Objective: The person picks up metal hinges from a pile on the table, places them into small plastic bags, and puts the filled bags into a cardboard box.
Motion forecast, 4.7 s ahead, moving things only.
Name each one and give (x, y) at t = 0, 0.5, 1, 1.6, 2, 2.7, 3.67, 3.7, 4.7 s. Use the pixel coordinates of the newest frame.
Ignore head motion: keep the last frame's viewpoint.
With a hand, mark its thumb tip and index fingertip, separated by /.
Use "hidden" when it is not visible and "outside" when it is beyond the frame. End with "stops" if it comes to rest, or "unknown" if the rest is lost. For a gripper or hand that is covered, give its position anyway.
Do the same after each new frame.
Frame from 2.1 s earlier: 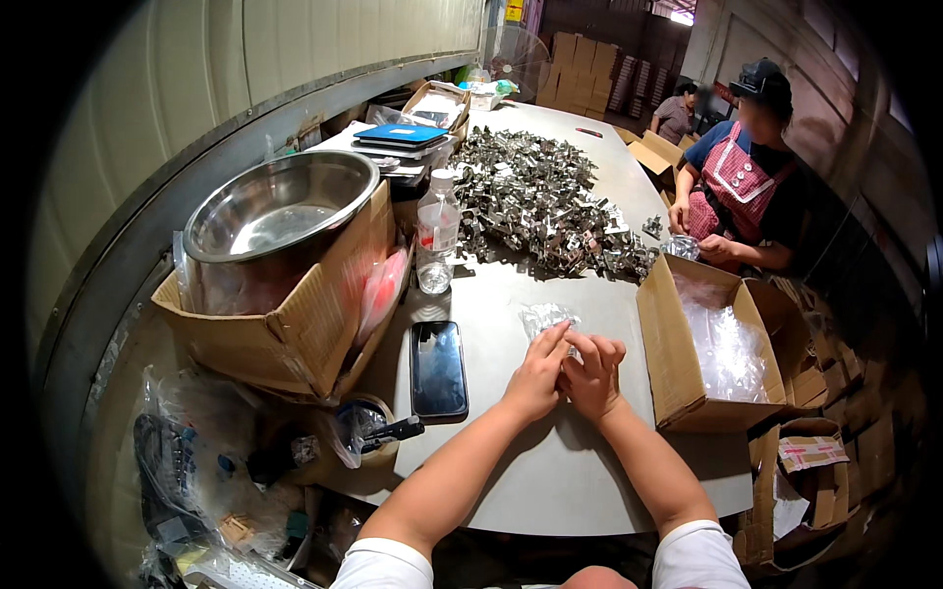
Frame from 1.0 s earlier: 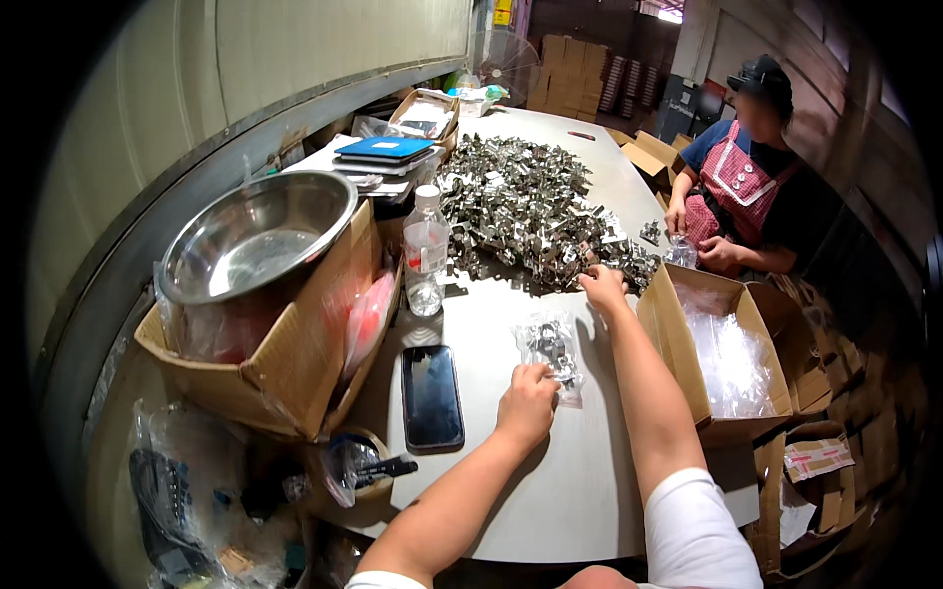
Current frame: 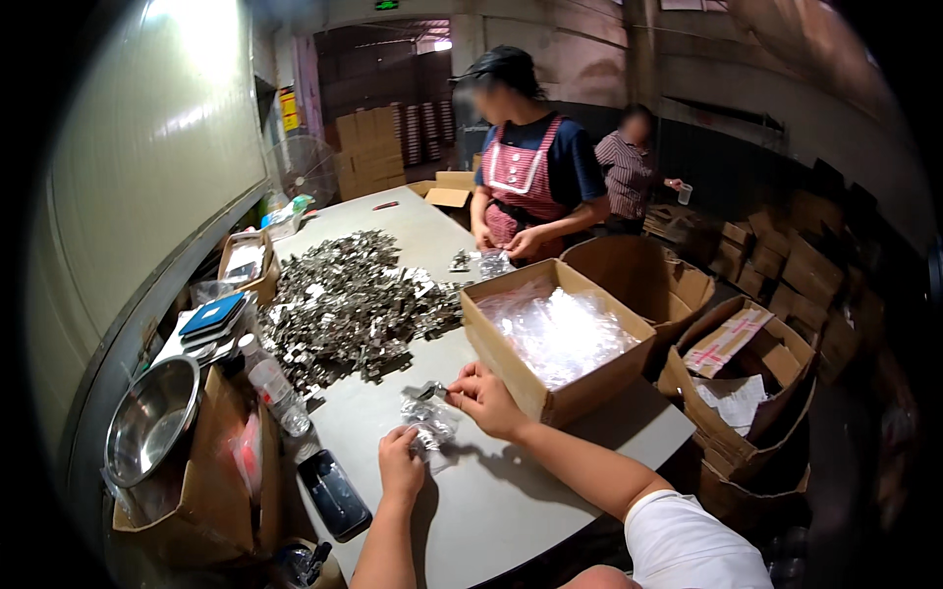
small clear plastic bag: (430, 424) (420, 418) (425, 420) (420, 418) (418, 422) (437, 437) hidden hidden (425, 459)
metal hinge: (429, 392) (441, 432) hidden hidden hidden hidden hidden hidden hidden
left hand: (411, 453)/(417, 432) (404, 456)/(403, 426) (417, 461)/(416, 419) (438, 471)/(436, 437) (431, 469)/(431, 458) (419, 456)/(421, 446) (411, 460)/(407, 458) (411, 460)/(407, 457) (356, 435)/(347, 457)
right hand: (446, 400)/(448, 397) (453, 434)/(458, 436) (436, 446)/(437, 443) (438, 449)/(429, 433) (438, 450)/(441, 436) (440, 454)/(445, 454) (441, 454)/(436, 444) (441, 454)/(435, 445) (443, 433)/(449, 422)

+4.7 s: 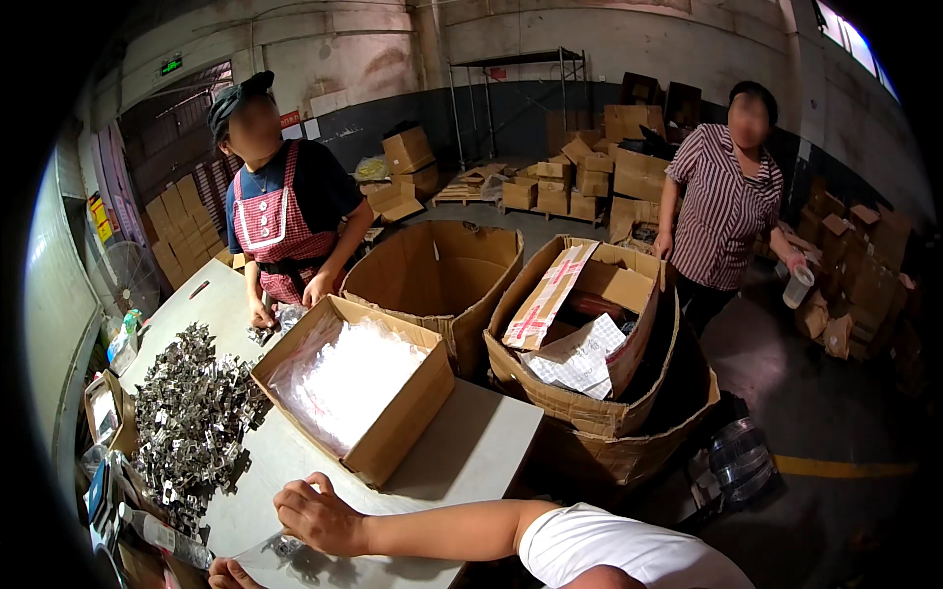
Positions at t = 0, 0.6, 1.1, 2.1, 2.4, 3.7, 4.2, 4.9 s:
small clear plastic bag: (292, 557) (298, 553) (405, 250) hidden hidden hidden hidden hidden
small clear plastic bag: hidden hidden hidden hidden (263, 461) (285, 537) (242, 529) (263, 530)
left hand: (230, 559)/(238, 580) (270, 567)/(264, 569) (278, 536)/(270, 536) (299, 529)/(284, 525) (301, 530)/(307, 522) (266, 551)/(267, 555) (256, 555)/(232, 532) (280, 541)/(267, 526)
right hand: (290, 528)/(286, 518) (308, 542)/(305, 534) (401, 265)/(399, 264) (336, 355)/(340, 353) (281, 477)/(263, 474) (316, 553)/(315, 545) (268, 463)/(255, 444) (278, 445)/(286, 452)

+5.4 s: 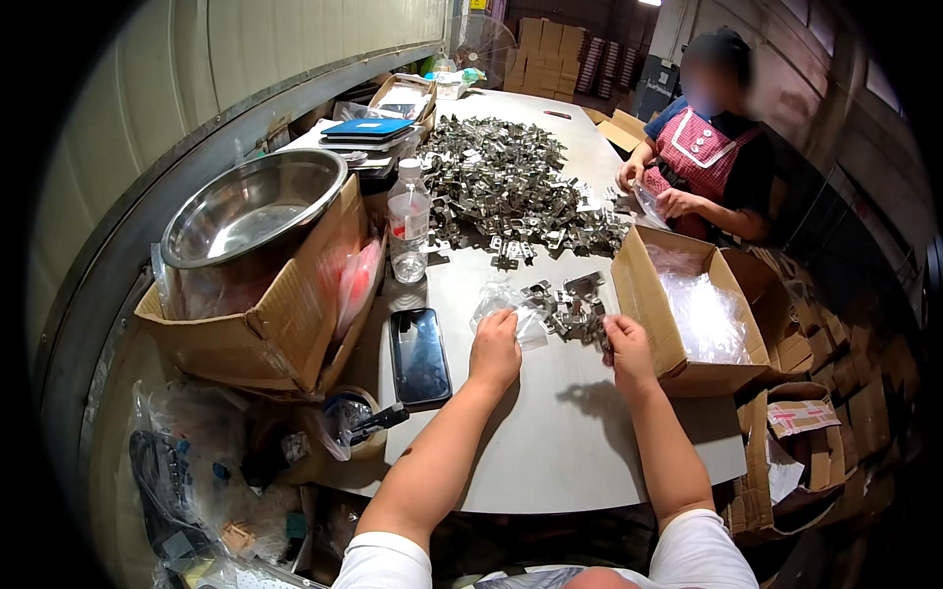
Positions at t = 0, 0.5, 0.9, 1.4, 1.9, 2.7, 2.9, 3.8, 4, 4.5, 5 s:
small clear plastic bag: (505, 314) (524, 330) (534, 327) (521, 324) (522, 330) (507, 340) (528, 336) (519, 335) (529, 323) (526, 335) (527, 331)
left hand: (509, 336)/(516, 316) (546, 358)/(561, 329) (547, 365)/(563, 332) (541, 366)/(557, 329) (551, 371)/(564, 332) (547, 374)/(560, 330) (552, 383)/(576, 338) (550, 385)/(566, 339) (559, 385)/(579, 343) (545, 382)/(558, 338) (540, 371)/(547, 365)
right hand: (603, 322)/(597, 330) (568, 341)/(568, 359) (559, 362)/(564, 348) (562, 363)/(569, 350) (557, 370)/(560, 355) (553, 369)/(556, 354) (564, 352)/(569, 346) (561, 349)/(563, 343) (565, 347)/(567, 340) (573, 347)/(573, 341) (592, 340)/(593, 337)

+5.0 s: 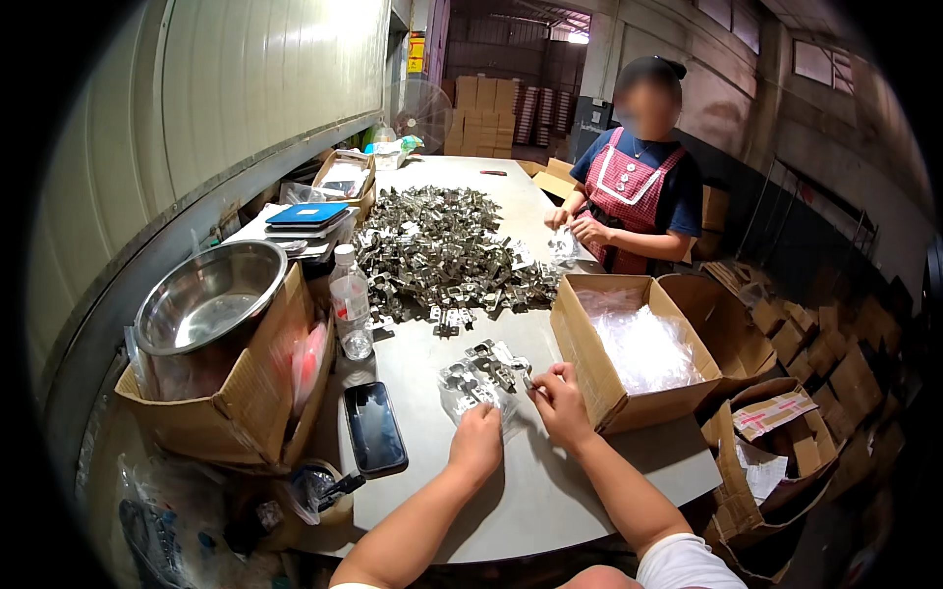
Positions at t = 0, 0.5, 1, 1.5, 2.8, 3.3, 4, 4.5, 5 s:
small clear plastic bag: (473, 392) (470, 392) (473, 401) (465, 390) (518, 429) (504, 414) (510, 423) (500, 412) (701, 320)
metal hinge: (523, 378) (528, 417) hidden hidden hidden hidden hidden hidden hidden
left hand: (491, 427)/(497, 420) (493, 422)/(500, 389) (506, 421)/(513, 388) (473, 442)/(471, 435) (518, 428)/(495, 423) (481, 400)/(452, 401) (487, 402)/(458, 408) (455, 386)/(424, 395) (495, 409)/(484, 394)
right hand: (535, 391)/(536, 388) (543, 423)/(536, 426) (511, 426)/(508, 421) (496, 440)/(491, 409) (530, 429)/(531, 421) (538, 402)/(538, 396) (532, 401)/(534, 397) (551, 390)/(554, 386) (738, 283)/(732, 288)

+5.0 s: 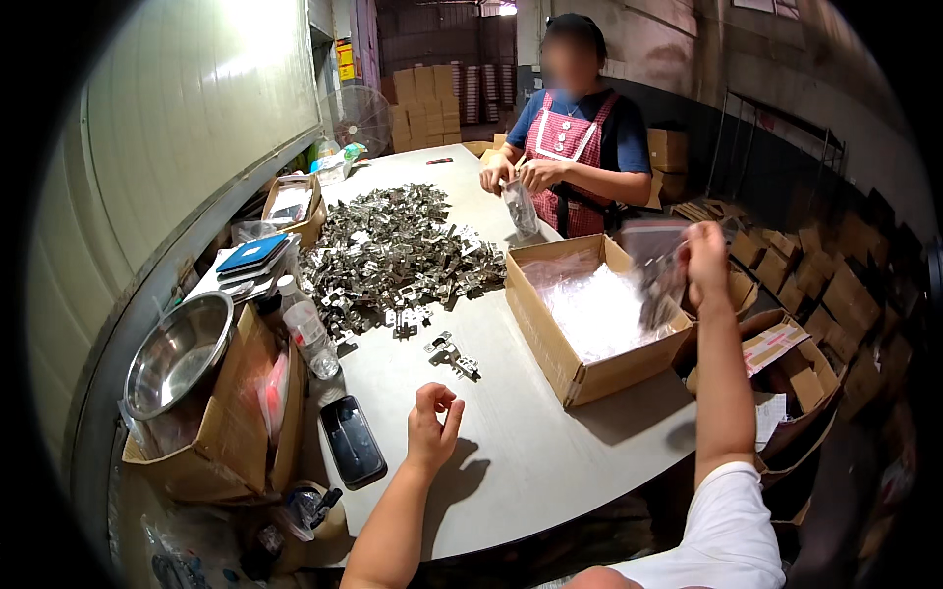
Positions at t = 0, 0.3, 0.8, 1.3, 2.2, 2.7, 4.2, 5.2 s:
small clear plastic bag: (656, 271) (680, 291) hidden hidden hidden hidden hidden hidden
small clear plastic bag: hidden hidden hidden (534, 302) (473, 410) (493, 426) (458, 404) (439, 412)
left hand: (458, 401)/(444, 390) (460, 402)/(446, 388) (465, 408)/(456, 392) (474, 407)/(463, 389) (457, 401)/(454, 403) (470, 424)/(474, 426) (452, 401)/(457, 405) (417, 400)/(419, 411)
right hand: (689, 225)/(684, 231) (621, 267)/(624, 264) (578, 335)/(583, 322) (544, 289)/(549, 290) (490, 386)/(482, 391) (484, 395)/(476, 388) (466, 405)/(458, 386) (459, 434)/(462, 428)

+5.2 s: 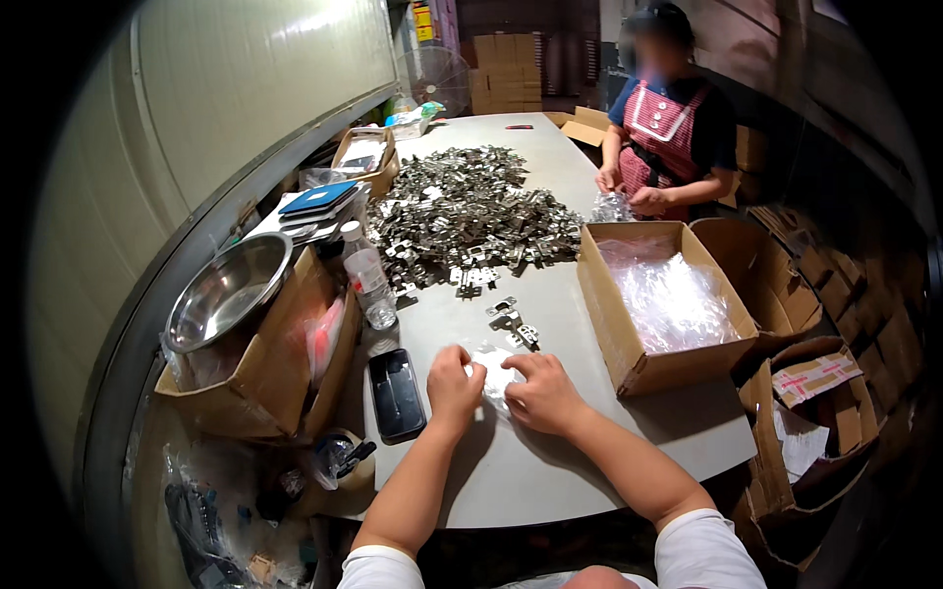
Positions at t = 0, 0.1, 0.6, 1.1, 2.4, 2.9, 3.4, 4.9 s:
small clear plastic bag: (495, 377) (516, 382) (524, 383) (537, 409) (484, 369) (497, 350) (492, 363) (486, 341)
bunch of metal hinges: (513, 322) (513, 322) (548, 323) (536, 362) (488, 362) (499, 343) (492, 354) (483, 334)
left hand: (475, 361)/(474, 373) (476, 373)/(487, 370) (490, 362)/(505, 345) (510, 384)/(513, 349) (529, 390)/(540, 358) (536, 392)/(550, 354) (532, 399)/(546, 371) (509, 374)/(514, 349)
right hand: (511, 403)/(516, 397) (525, 364)/(527, 357) (563, 332)/(576, 335) (559, 364)/(578, 363) (540, 369)/(538, 370) (539, 364)/(544, 359) (542, 368)/(546, 360) (578, 383)/(578, 382)

